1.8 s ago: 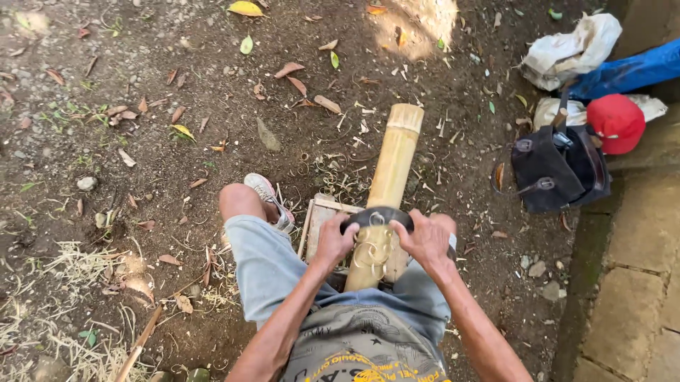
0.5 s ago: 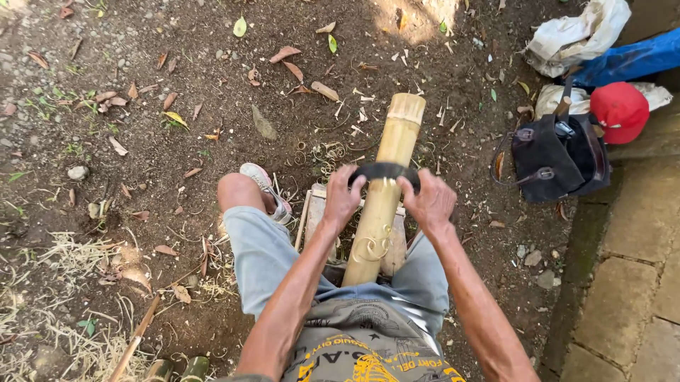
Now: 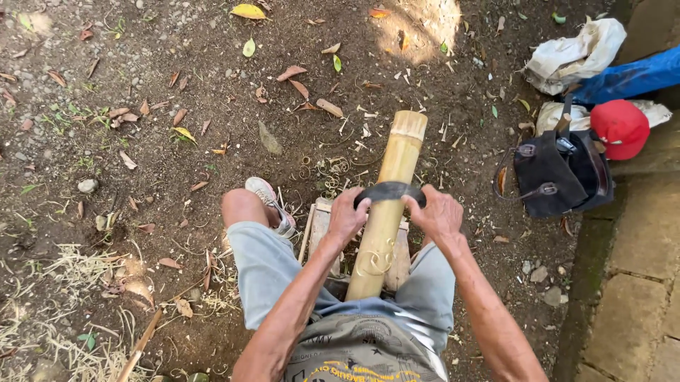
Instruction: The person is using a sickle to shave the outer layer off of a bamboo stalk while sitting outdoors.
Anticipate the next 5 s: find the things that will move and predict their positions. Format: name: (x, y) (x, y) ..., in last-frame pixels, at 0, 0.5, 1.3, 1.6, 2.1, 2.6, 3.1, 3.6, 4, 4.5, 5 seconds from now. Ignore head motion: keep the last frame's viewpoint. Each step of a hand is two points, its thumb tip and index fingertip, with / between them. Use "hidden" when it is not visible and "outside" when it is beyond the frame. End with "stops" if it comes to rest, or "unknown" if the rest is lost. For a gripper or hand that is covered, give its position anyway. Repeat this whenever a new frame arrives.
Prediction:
curved sickle: (394, 190) (400, 125) (382, 221) (383, 228) (404, 198) (406, 124) (405, 152) (398, 189) (409, 124) (406, 142) (393, 200)
left hand: (367, 200)/(365, 193) (375, 137)/(376, 131) (356, 210)/(351, 202) (404, 189)/(394, 175) (397, 185)/(371, 173) (382, 129)/(378, 123) (380, 157)/(376, 149) (371, 197)/(364, 189) (382, 130)/(378, 129) (378, 149)/(374, 142) (364, 206)/(358, 204)
right hand: (405, 198)/(423, 201) (409, 134)/(432, 137) (387, 228)/(404, 225) (387, 235)/(399, 232) (405, 205)/(416, 207) (416, 133)/(427, 140) (413, 161)/(425, 165) (407, 196)/(420, 202) (418, 133)/(429, 136) (415, 151)/(426, 156) (404, 208)/(418, 213)

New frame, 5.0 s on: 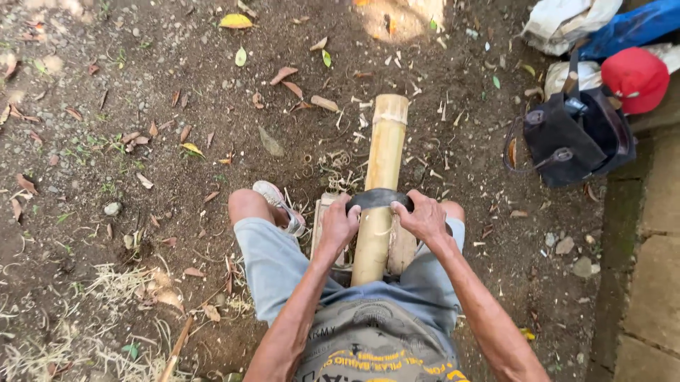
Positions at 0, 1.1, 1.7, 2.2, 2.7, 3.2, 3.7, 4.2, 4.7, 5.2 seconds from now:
curved sickle: (385, 197) (383, 172) (385, 171) (385, 130) (376, 225) (386, 160) (385, 128) (386, 216) (394, 145) (390, 146)
left hand: (356, 205)/(350, 205) (356, 181)/(351, 176) (360, 178)/(355, 176) (362, 141)/(358, 138) (349, 234)/(341, 226) (362, 169)/(356, 168) (363, 137)/(359, 134) (361, 229)/(354, 221) (371, 154)/(366, 152) (368, 156)/(366, 155)
right hand: (395, 204)/(411, 207) (394, 180)/(408, 182) (399, 179)/(412, 183) (396, 136)/(411, 137) (386, 231)/(401, 231) (399, 169)/(414, 171) (398, 136)/(413, 140) (398, 225)/(414, 225) (408, 152)/(424, 154) (406, 154)/(419, 157)

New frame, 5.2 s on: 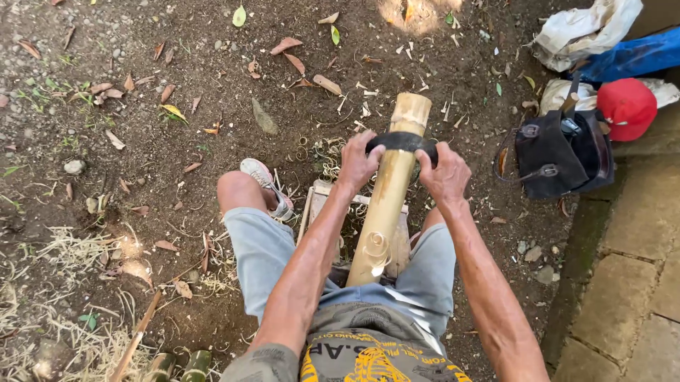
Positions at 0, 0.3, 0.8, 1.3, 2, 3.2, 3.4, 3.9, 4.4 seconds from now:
curved sickle: (405, 141) (391, 208) (403, 170) (406, 125) (397, 196) (433, 171) (423, 175) (412, 160) (419, 122)
left hand: (379, 148)/(377, 147) (364, 217)/(363, 208) (377, 179)/(372, 180) (382, 134)/(378, 132) (371, 202)/(363, 201) (395, 228)/(395, 211) (398, 230)/(378, 215) (385, 170)/(373, 150) (395, 125)/(390, 119)
right hand: (420, 152)/(433, 157) (403, 216)/(419, 218) (419, 180)/(433, 185) (420, 137)/(436, 141) (408, 206)/(423, 208) (449, 182)/(459, 192) (435, 187)/(451, 195) (417, 172)/(429, 180) (426, 131)/(437, 140)

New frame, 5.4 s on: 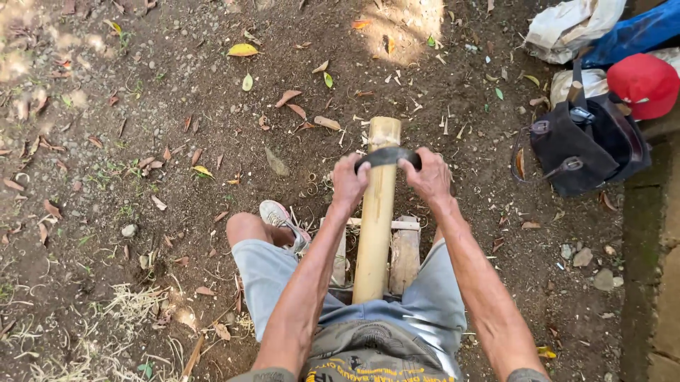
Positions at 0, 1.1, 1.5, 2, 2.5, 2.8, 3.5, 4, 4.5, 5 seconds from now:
curved sickle: (393, 155) (390, 220) (393, 159) (396, 159) (393, 235) (395, 203) (391, 164) (383, 245) (385, 163) (385, 176)
left hand: (366, 164)/(362, 166) (362, 237)/(358, 234) (365, 170)/(361, 171) (370, 164)/(366, 161) (366, 254)/(361, 254) (369, 214)/(363, 215) (365, 171)/(360, 174) (357, 257)/(351, 258) (359, 174)/(355, 176) (361, 183)/(357, 184)
right hand: (402, 162)/(415, 163) (392, 229)/(416, 227) (399, 168)/(417, 174) (401, 166)/(418, 172) (394, 245)/(413, 238) (399, 211)/(421, 215) (395, 173)/(416, 175) (388, 253)/(412, 254) (390, 170)/(412, 173) (392, 184)/(410, 184)

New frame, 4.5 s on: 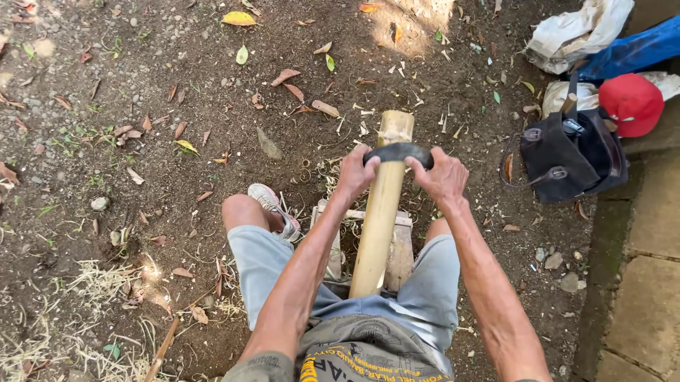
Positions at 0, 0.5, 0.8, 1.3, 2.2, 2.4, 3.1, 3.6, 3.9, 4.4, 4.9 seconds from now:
curved sickle: (403, 152) (403, 165) (394, 236) (402, 196) (397, 206) (392, 241) (399, 171) (384, 227) (389, 244) (396, 199) (433, 204)
left hand: (374, 160)/(370, 163) (376, 170)/(372, 171) (366, 243)/(364, 236) (372, 205)/(367, 208) (368, 214)/(362, 213) (364, 251)/(359, 252) (372, 180)/(366, 183) (357, 236)/(354, 234) (360, 254)/(354, 249) (367, 207)/(359, 205) (372, 233)/(361, 226)
right hand: (408, 160)/(430, 165) (410, 174)/(429, 176) (399, 244)/(419, 246) (416, 206)/(430, 206) (410, 217)/(423, 214) (405, 254)/(418, 250) (412, 181)/(427, 179) (398, 237)/(414, 237) (401, 255)/(417, 256) (411, 208)/(424, 204) (447, 220)/(452, 221)

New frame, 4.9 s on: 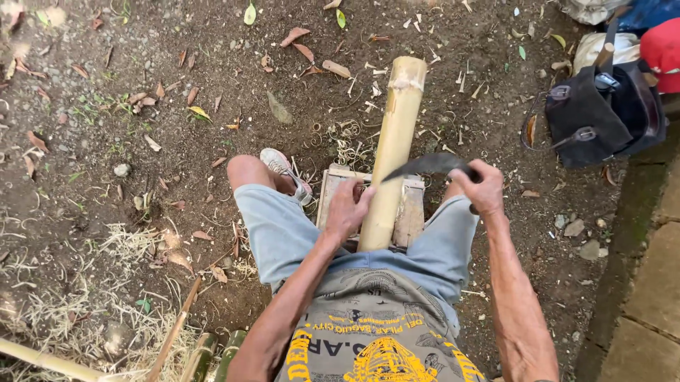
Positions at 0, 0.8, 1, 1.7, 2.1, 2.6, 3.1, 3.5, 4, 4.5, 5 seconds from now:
curved sickle: (436, 162) (419, 135) (411, 145) (414, 144) (406, 170) (401, 175) (406, 163) (405, 153) (402, 181) (403, 183) (407, 165)
thick pale bamboo section: (391, 155) (409, 159) (405, 167) (403, 182) stops
left hand: (373, 190)/(362, 185) (421, 200)/(395, 178) (415, 211)/(392, 192) (410, 208)/(383, 189) (367, 137)/(365, 148) (360, 138)/(362, 148) (351, 121)/(356, 134) (349, 113)/(357, 128) (347, 148)/(354, 158) (347, 149)/(353, 158) (351, 131)/(361, 139)
right hand: (449, 177)/(455, 179) (438, 148)/(443, 156) (431, 158)/(436, 161) (431, 169)/(438, 169) (435, 178)/(430, 168) (461, 160)/(448, 168) (467, 136)/(457, 137) (467, 123)/(456, 125) (470, 146)/(462, 145) (463, 144)/(458, 139) (467, 124)/(462, 125)

